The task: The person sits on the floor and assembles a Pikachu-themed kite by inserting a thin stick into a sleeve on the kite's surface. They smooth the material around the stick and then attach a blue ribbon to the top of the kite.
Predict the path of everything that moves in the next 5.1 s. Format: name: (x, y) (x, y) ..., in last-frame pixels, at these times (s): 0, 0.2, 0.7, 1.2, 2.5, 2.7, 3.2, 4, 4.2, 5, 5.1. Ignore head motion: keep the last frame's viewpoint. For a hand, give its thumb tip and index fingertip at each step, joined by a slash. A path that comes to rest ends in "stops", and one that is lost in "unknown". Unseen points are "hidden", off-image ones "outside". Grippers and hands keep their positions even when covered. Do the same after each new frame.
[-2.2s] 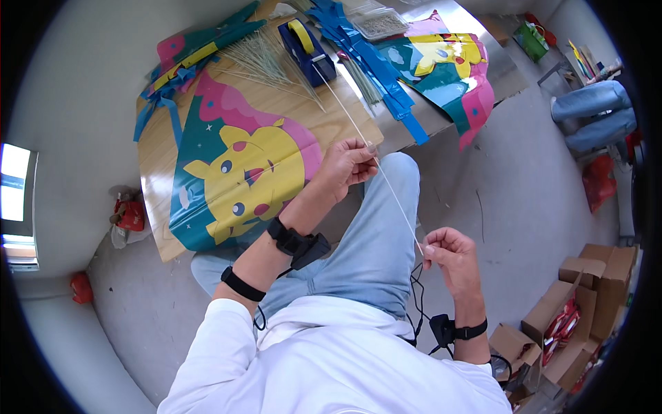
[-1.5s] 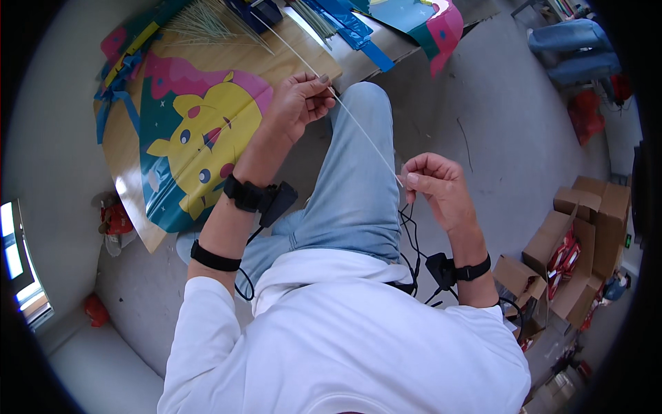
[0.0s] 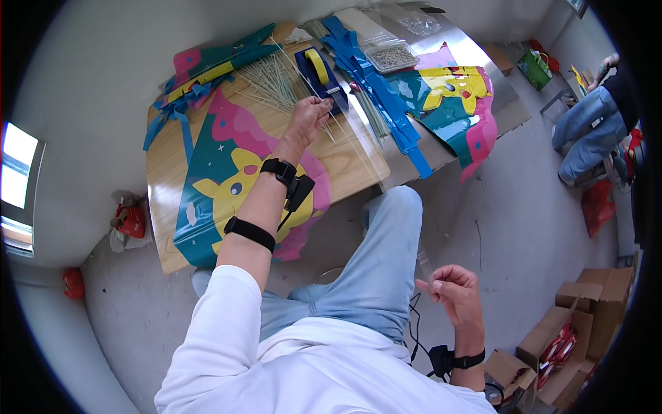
thin pale kite stick: (321, 106) (328, 112) (326, 137) (373, 170) (205, 218) (198, 240) (209, 227) (229, 216) stops
strip of clear tape: (389, 179) (390, 180) (386, 176) (387, 178) (209, 218) (198, 241) (210, 228) (229, 216) stops
left hand: (329, 102)/(327, 101) (330, 104)/(328, 104) (324, 124)/(320, 128) (333, 97)/(336, 101) (109, 215)/(109, 209) (124, 272)/(123, 269) (157, 263)/(155, 261) (178, 241)/(176, 240) stops
right hand: (436, 283)/(433, 278) (438, 284)/(436, 278) (437, 280)/(436, 273) (438, 279)/(437, 275) (354, 212)/(351, 206) (316, 197)/(309, 191) (308, 185)/(306, 183) (314, 175)/(313, 173) stops

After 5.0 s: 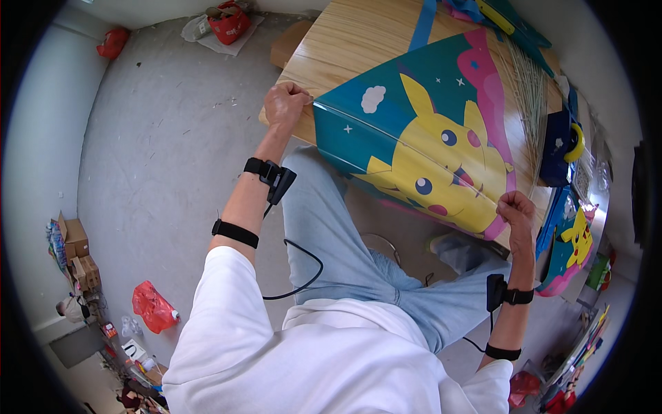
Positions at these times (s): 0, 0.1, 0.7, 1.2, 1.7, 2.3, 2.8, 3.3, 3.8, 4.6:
left hand: (308, 98)/(305, 97) (308, 98)/(305, 97) (306, 96)/(298, 93) (393, 193)/(400, 180) (430, 223)/(444, 207) (446, 226)/(456, 195) (449, 224)/(459, 189) (444, 228)/(453, 199) (404, 182)/(403, 168) (391, 174)/(390, 149)
right hand: (501, 206)/(500, 202) (501, 206)/(499, 202) (495, 203)/(495, 200) (490, 199)/(490, 197) (482, 195)/(482, 194) (487, 188)/(487, 187) (487, 189)/(487, 188) (485, 191)/(487, 190) (483, 195)/(489, 188) (483, 195)/(486, 194)

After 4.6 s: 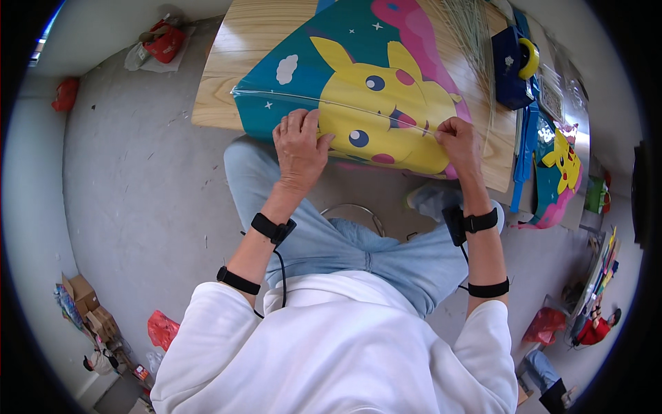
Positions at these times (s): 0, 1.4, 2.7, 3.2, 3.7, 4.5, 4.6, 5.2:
left hand: (328, 137)/(318, 112) (338, 134)/(324, 101) stops

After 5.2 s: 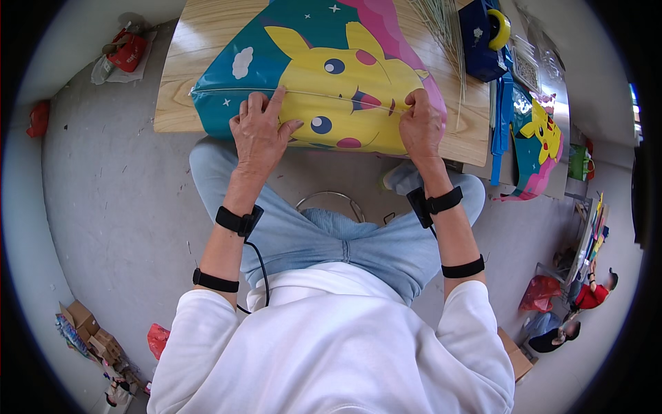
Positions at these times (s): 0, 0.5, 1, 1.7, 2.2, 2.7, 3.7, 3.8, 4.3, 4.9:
left hand: (299, 122)/(281, 89) (315, 139)/(306, 109) (337, 155)/(344, 129) unknown

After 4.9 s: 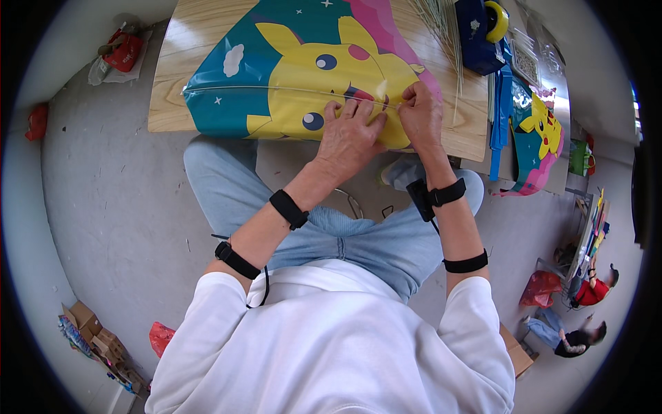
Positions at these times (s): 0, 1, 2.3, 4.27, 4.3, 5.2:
left hand: (379, 149)/(384, 114) (271, 133)/(253, 92) unknown
right hand: (407, 105)/(406, 97) (292, 132)/(300, 86) (301, 140)/(315, 90) (407, 102)/(406, 99) stops

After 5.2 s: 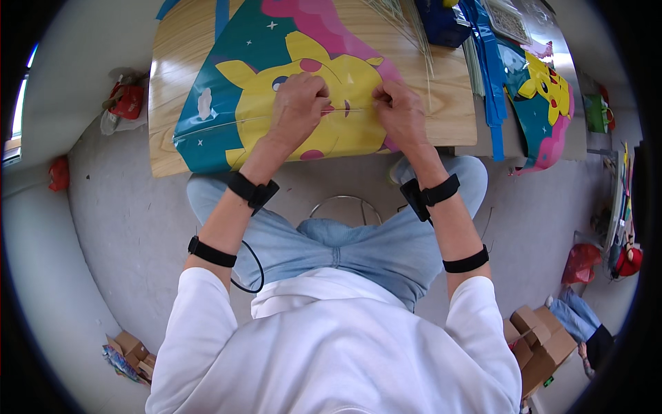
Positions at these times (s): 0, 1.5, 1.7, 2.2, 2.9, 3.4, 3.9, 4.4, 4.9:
left hand: (324, 98)/(321, 94) (305, 171)/(288, 118) (305, 172)/(288, 117) unknown
right hand: (379, 101)/(380, 93) (302, 169)/(310, 119) (304, 168)/(312, 118) (313, 164)/(321, 115) (340, 87)/(332, 60) (337, 106)/(332, 57) (353, 104)/(336, 59) (383, 94)/(372, 55) (352, 146)/(353, 117)

